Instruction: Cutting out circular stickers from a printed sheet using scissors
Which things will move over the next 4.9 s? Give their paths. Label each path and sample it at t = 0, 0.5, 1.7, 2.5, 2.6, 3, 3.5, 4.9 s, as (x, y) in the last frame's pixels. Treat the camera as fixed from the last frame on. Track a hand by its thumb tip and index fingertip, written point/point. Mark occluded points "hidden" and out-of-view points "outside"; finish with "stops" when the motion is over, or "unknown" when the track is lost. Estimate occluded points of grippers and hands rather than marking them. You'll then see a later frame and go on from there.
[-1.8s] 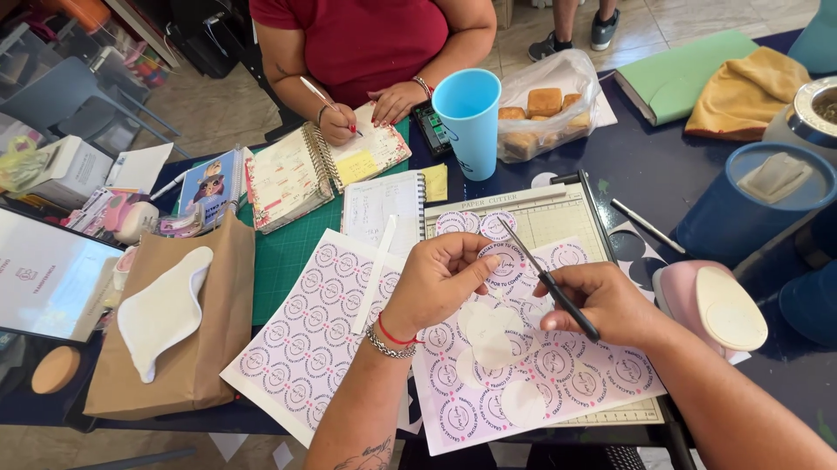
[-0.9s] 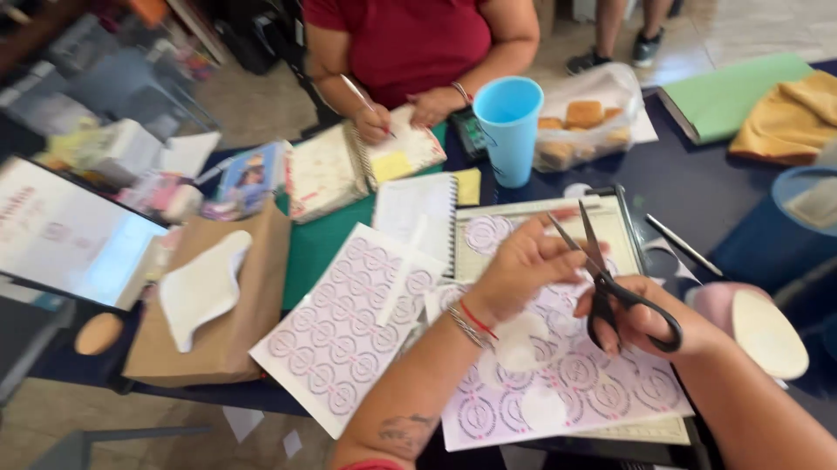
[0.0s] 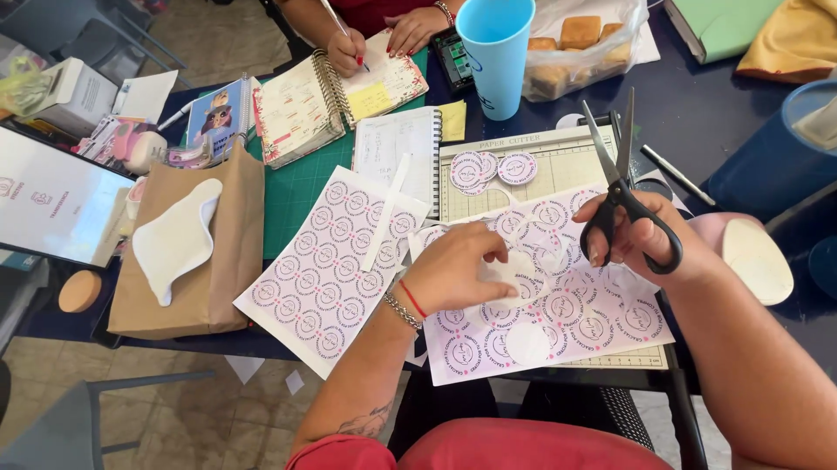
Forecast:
black-handled scissors: (619, 191) (594, 200) (603, 187) (659, 161) (662, 161) (649, 167) (630, 174) (549, 229)
round printed sticker: hidden (518, 284) (548, 230) (513, 162) stops
left hand: (516, 295)/(502, 266) (512, 294)/(510, 273) (527, 238)/(533, 216) (495, 163)/(502, 150) (494, 166)/(497, 147) (493, 284)/(485, 257) (501, 287)/(489, 258) (514, 229)/(512, 208)
right hand: (644, 228)/(579, 220) (598, 233)/(563, 224) (566, 221)/(572, 196) (614, 180)/(614, 167) (613, 180)/(615, 167) (600, 192)/(605, 177) (583, 202)/(591, 185) (539, 274)/(536, 258)

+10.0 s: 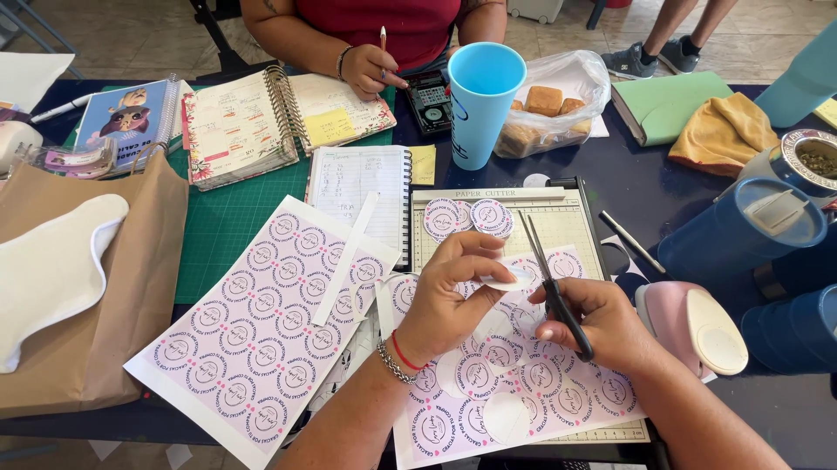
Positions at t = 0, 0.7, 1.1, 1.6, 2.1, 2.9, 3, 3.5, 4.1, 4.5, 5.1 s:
black-handled scissors: (549, 285) (587, 269) (562, 279) (540, 294) stops
round printed sticker: (507, 278) (538, 294) (505, 279) (506, 285) (508, 286) (506, 286) (507, 285) (506, 284) (505, 283) stops
left hand: (510, 282)/(511, 277) (537, 324)/(552, 303) (511, 290)/(507, 247) (511, 290)/(506, 255) (511, 291)/(506, 261) (512, 291)/(507, 261) (512, 290)/(507, 260) (512, 290)/(508, 258) (509, 287)/(506, 253) (505, 287)/(502, 245) (504, 285)/(499, 246)
right hand: (534, 335)/(536, 304) (549, 311)/(556, 272) (542, 331)/(534, 285) (530, 347)/(532, 324) (526, 347)/(532, 323) (527, 343)/(537, 326) (527, 343)/(536, 324) (528, 343)/(531, 313) stops

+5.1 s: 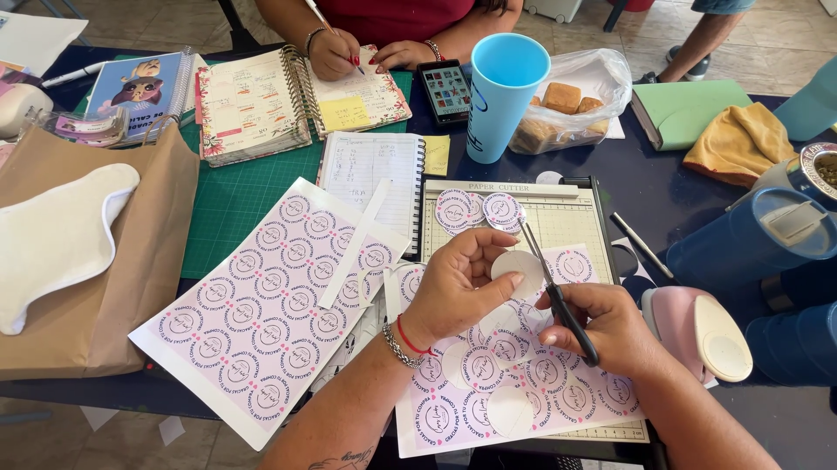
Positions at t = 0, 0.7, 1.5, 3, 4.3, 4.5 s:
black-handled scissors: (551, 287) (551, 289) (564, 282) (578, 276) (626, 247) (618, 248)
round printed sticker: (517, 274) (516, 272) (505, 225) (489, 219) (504, 218) (504, 218)
left hand: (519, 280)/(516, 241) (514, 276)/(505, 244) (499, 247)/(509, 232) (477, 226)/(490, 233) (518, 343)/(498, 314) (518, 338)/(500, 309)
right hand: (537, 338)/(543, 309) (538, 339)/(544, 311) (543, 325)/(548, 296) (550, 313)/(556, 284) (588, 273)/(594, 256) (583, 279)/(587, 259)

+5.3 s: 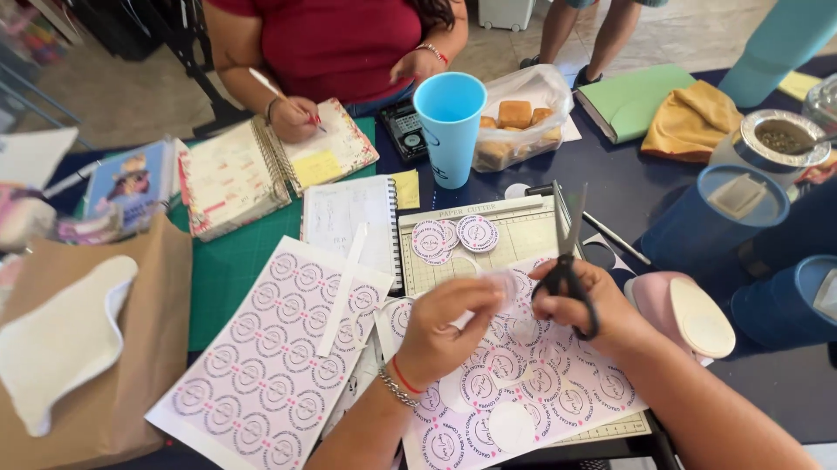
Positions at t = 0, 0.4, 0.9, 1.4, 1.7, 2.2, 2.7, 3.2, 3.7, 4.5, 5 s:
black-handled scissors: (565, 264) (554, 276) (517, 346) (582, 296) (598, 260) (582, 256) (532, 299) (525, 298) stops
round printed sticker: (497, 290) (471, 292) (475, 290) (480, 288) (493, 286) (498, 278) (498, 289) stops
left hand: (497, 303)/(503, 295) (470, 289)/(469, 286) (507, 343)/(473, 257) (468, 288)/(473, 276) (496, 293)/(489, 270) (498, 282)/(495, 256) (498, 292)/(484, 272) (493, 295)/(482, 268) stops
right hand: (543, 303)/(533, 275) (573, 317)/(523, 290) (548, 383)/(510, 377) (631, 340)/(554, 328) (626, 293)/(552, 275) (586, 297)/(547, 266) (523, 347)/(525, 329) (514, 350)/(521, 332) (514, 343)/(524, 325) stops

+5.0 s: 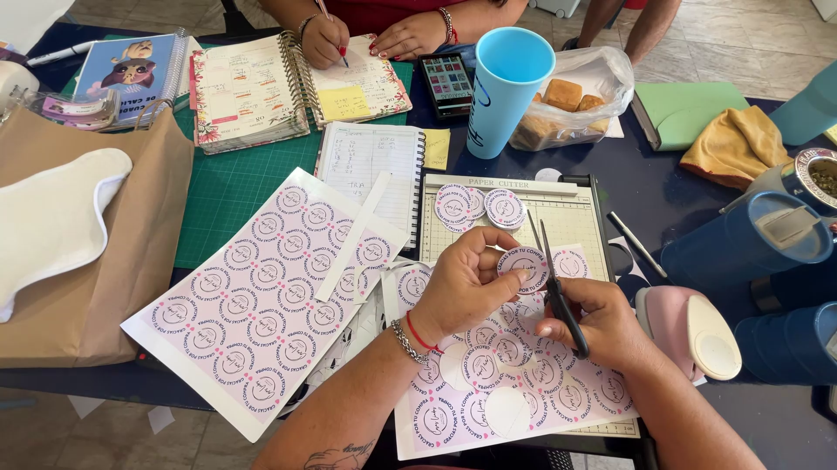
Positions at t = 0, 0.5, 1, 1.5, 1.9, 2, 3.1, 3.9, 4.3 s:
right hand: (535, 327)/(546, 313) (537, 325)/(541, 300) (532, 326)/(536, 294) (532, 327)/(537, 297) stops

